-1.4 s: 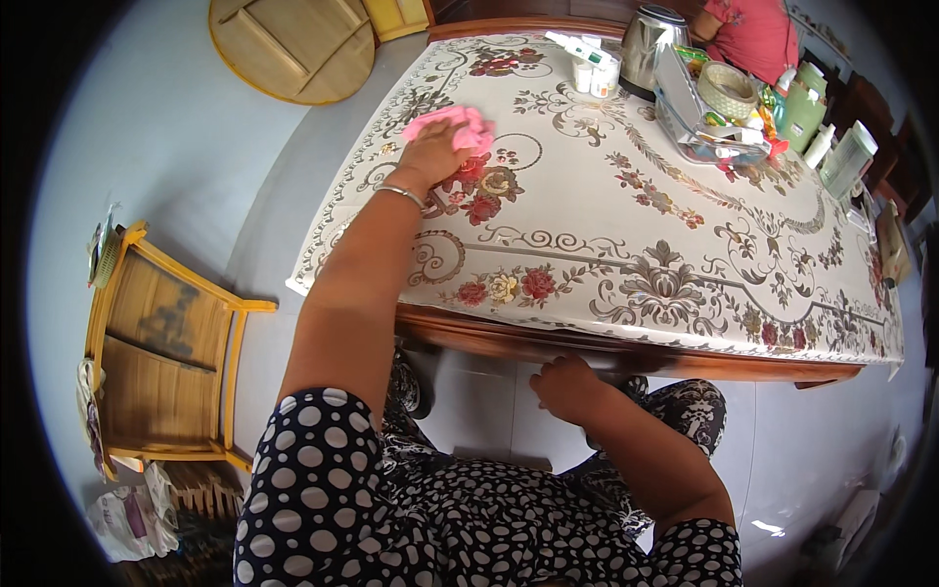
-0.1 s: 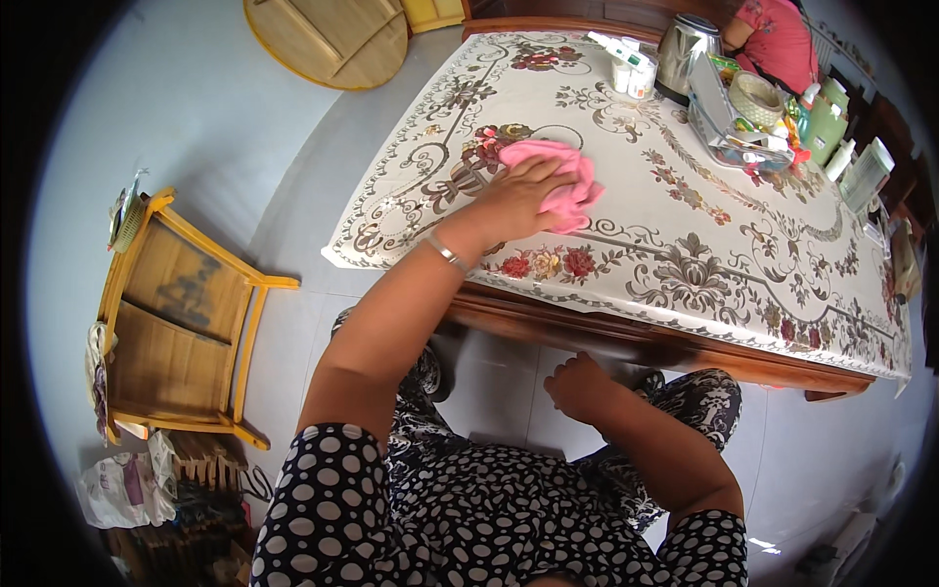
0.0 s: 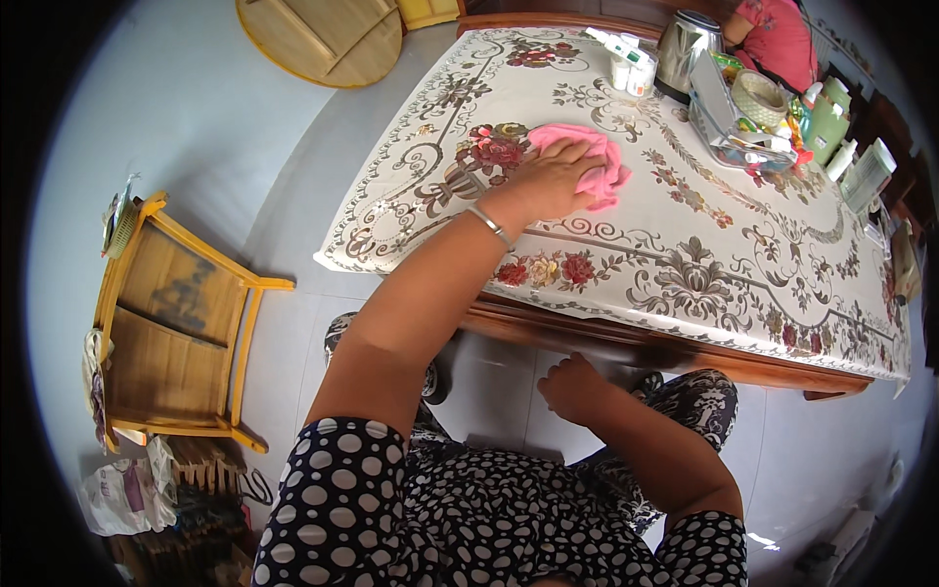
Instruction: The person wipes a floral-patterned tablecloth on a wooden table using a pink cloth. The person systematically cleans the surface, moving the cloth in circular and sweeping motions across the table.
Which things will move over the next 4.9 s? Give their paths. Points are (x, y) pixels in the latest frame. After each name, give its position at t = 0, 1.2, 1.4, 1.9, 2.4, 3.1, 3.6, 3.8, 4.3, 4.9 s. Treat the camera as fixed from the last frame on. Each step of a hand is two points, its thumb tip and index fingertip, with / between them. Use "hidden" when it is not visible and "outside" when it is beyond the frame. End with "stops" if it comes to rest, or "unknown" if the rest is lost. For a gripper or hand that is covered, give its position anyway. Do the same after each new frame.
pink cloth: (582, 163) (387, 156) (373, 186) (406, 206) (454, 122) (466, 95) (493, 170) (499, 221) (536, 198) (549, 103)
left hand: (590, 198)/(597, 158) (399, 175)/(389, 145) (386, 213)/(377, 176) (413, 241)/(415, 198) (467, 142)/(462, 113) (485, 114)/(469, 90) (490, 210)/(505, 166) (487, 269)/(517, 222) (524, 237)/(552, 195) (570, 127)/(558, 96)
right hand: (555, 407)/(557, 391) (551, 387)/(555, 368) (553, 385)/(558, 367) (550, 407)/(552, 392) (543, 401)/(543, 395) (545, 416)/(541, 406) (551, 389)/(552, 386) (555, 390)/(556, 385) (556, 402)/(559, 400) (553, 416)/(549, 408)

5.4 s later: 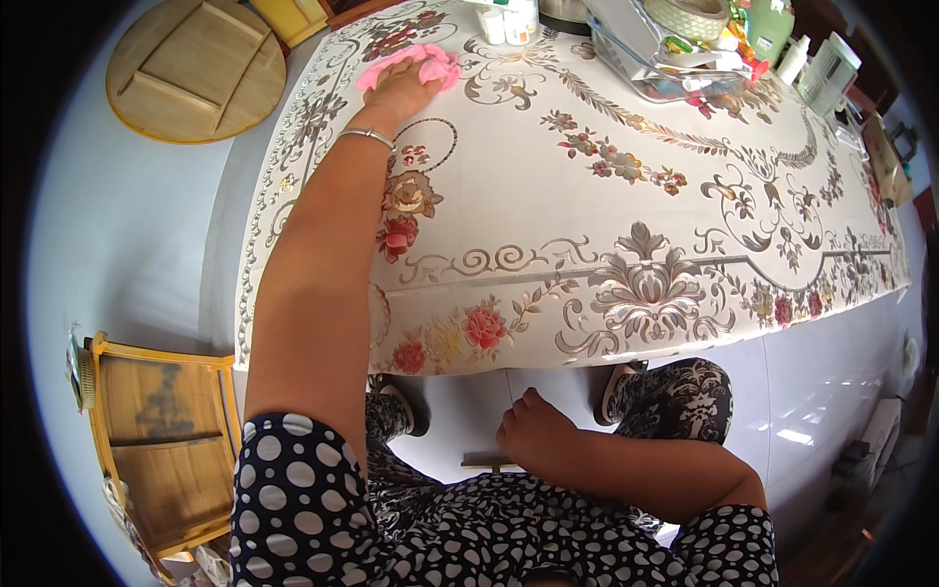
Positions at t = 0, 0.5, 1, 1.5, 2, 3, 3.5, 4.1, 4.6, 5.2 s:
pink cloth: (412, 68) (462, 132) (508, 288) (535, 154) (517, 78) (584, 292) (604, 212) (565, 75) (585, 88) (644, 271)
left hand: (447, 79)/(419, 57) (476, 168)/(477, 117) (499, 322)/(529, 255) (534, 196)/(542, 141) (532, 106)/(513, 60) (544, 318)/(585, 262) (569, 243)/(605, 191) (576, 101)/(563, 62) (580, 123)/(584, 83) (603, 303)/(649, 248)
right hand: (527, 446)/(521, 431) (534, 418)/(534, 413) (538, 413)/(539, 408) (526, 422)/(526, 415) (532, 439)/(529, 432) (527, 394)/(522, 388) (531, 412)/(530, 405) (522, 441)/(523, 435) (509, 423)/(514, 416) (524, 399)/(522, 385)

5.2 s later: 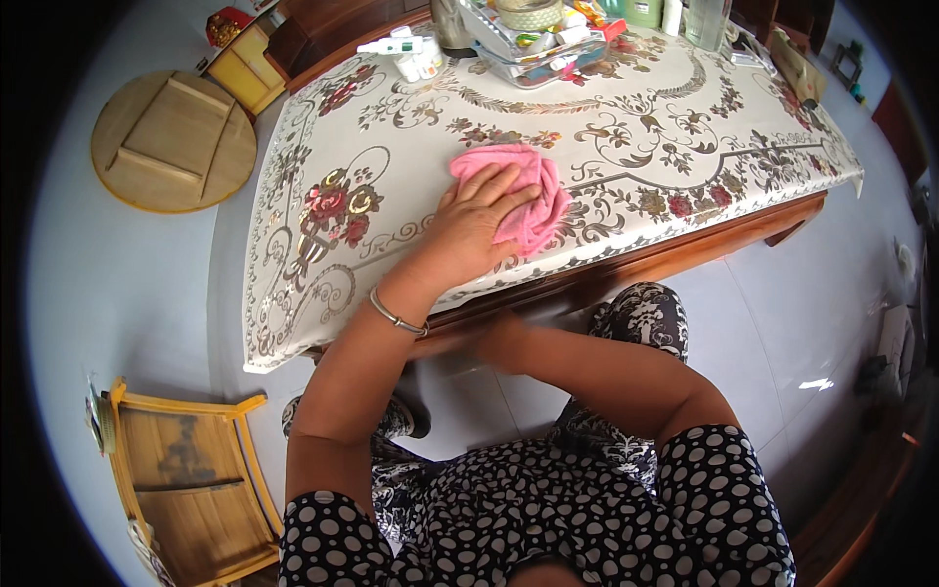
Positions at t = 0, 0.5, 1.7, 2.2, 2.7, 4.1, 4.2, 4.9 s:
pink cloth: (512, 194) (470, 229) (503, 173) (751, 138) (668, 162) (330, 280) (345, 273) (662, 134)
left hand: (516, 244)/(536, 190) (302, 286)/(268, 259) (286, 285)/(266, 265) (284, 285)/(266, 266) (265, 290)/(246, 274) (245, 326)/(255, 320) stops
right hand: (493, 361)/(490, 351) (462, 333)/(452, 302) (498, 211)/(491, 169) (733, 152)/(752, 134) (661, 190)/(667, 160) (362, 301)/(333, 285) (376, 293)/(347, 276) (657, 157)/(659, 135)

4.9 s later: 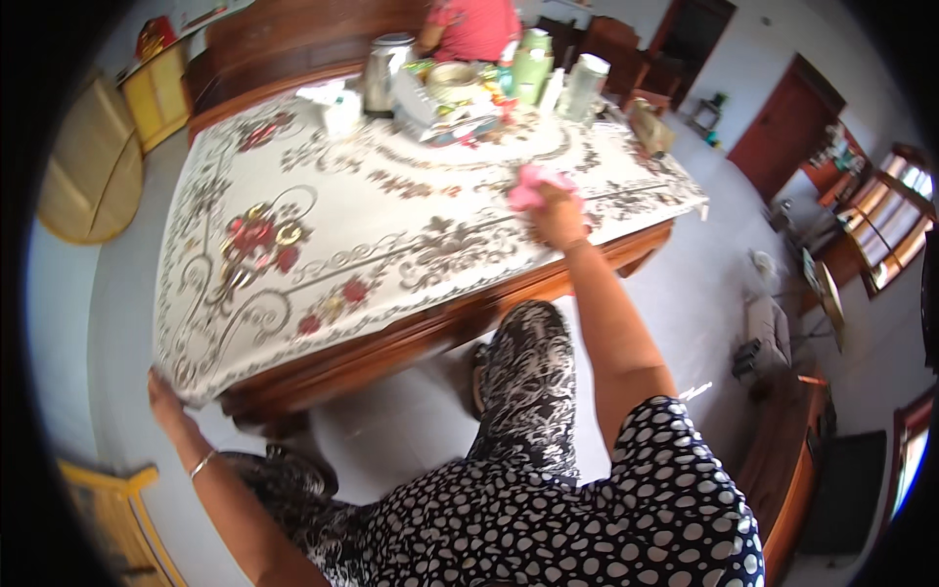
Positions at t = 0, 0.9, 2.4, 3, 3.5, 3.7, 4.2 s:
pink cloth: (540, 188) (249, 301) (601, 180) (521, 144) (437, 173) (387, 179) (383, 142)
right hand: (535, 206)/(537, 189) (250, 357)/(229, 326) (584, 185)/(593, 170) (507, 160)/(515, 144) (429, 201)/(424, 178) (386, 213)/(376, 185) (366, 160)/(374, 132)

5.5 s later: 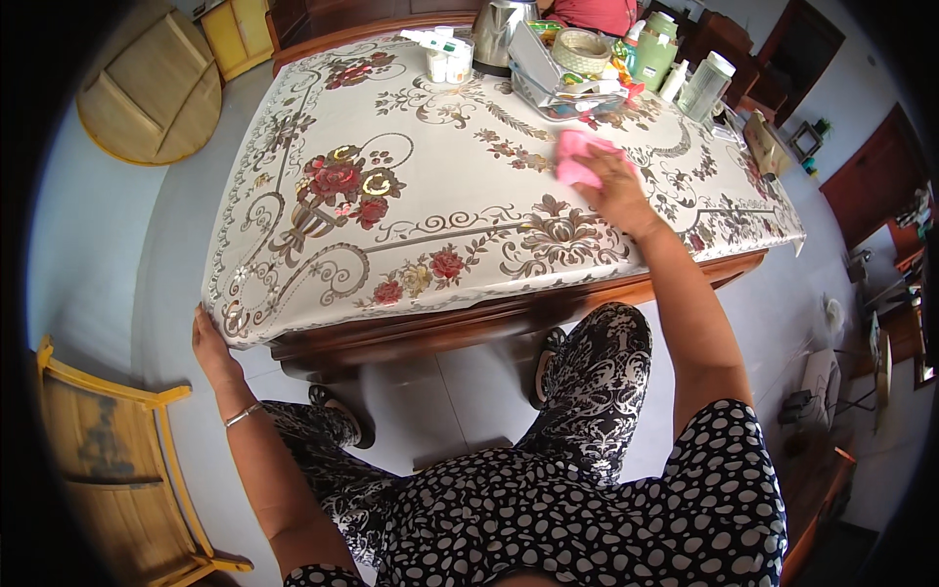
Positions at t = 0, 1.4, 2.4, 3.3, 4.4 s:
pink cloth: (588, 158) (362, 249) (595, 188) (374, 197) (524, 140)
left hand: (197, 308)/(208, 301) (199, 306)/(216, 299) (205, 328)/(181, 317) (407, 391)/(400, 378) (406, 373)/(400, 366)
right hand: (577, 189)/(577, 158) (362, 300)/(338, 263) (588, 214)/(591, 184) (383, 232)/(365, 200) (522, 163)/(524, 137)

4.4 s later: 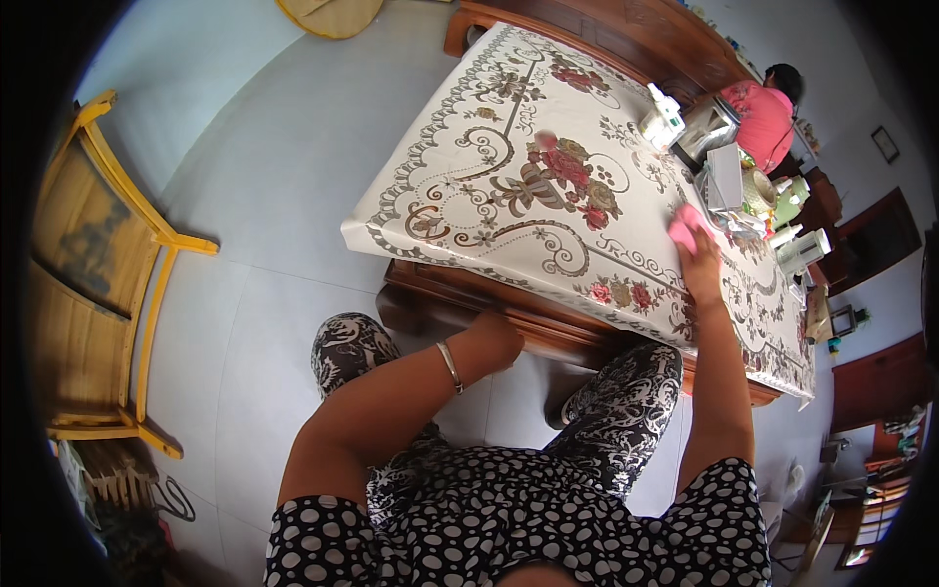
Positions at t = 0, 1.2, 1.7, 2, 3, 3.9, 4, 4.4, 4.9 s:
pink cloth: (690, 229) (451, 126) (664, 180) (694, 214) (488, 94) (717, 261) (733, 285) (701, 239) (603, 136)
left hand: (506, 358)/(502, 349) (515, 354)/(512, 349) (517, 356)/(514, 352) (515, 365)/(512, 364) (529, 368)/(524, 365) (509, 352)/(506, 350) (508, 359)/(506, 358) (509, 372)/(506, 366) (520, 378)/(515, 380)
right hand: (679, 245)/(690, 227) (436, 150)/(434, 121) (647, 188)/(660, 174) (681, 224)/(697, 211) (469, 111)/(471, 90) (707, 276)/(718, 260) (723, 296)/(737, 283) (686, 252)/(699, 235) (585, 146)/(595, 128)

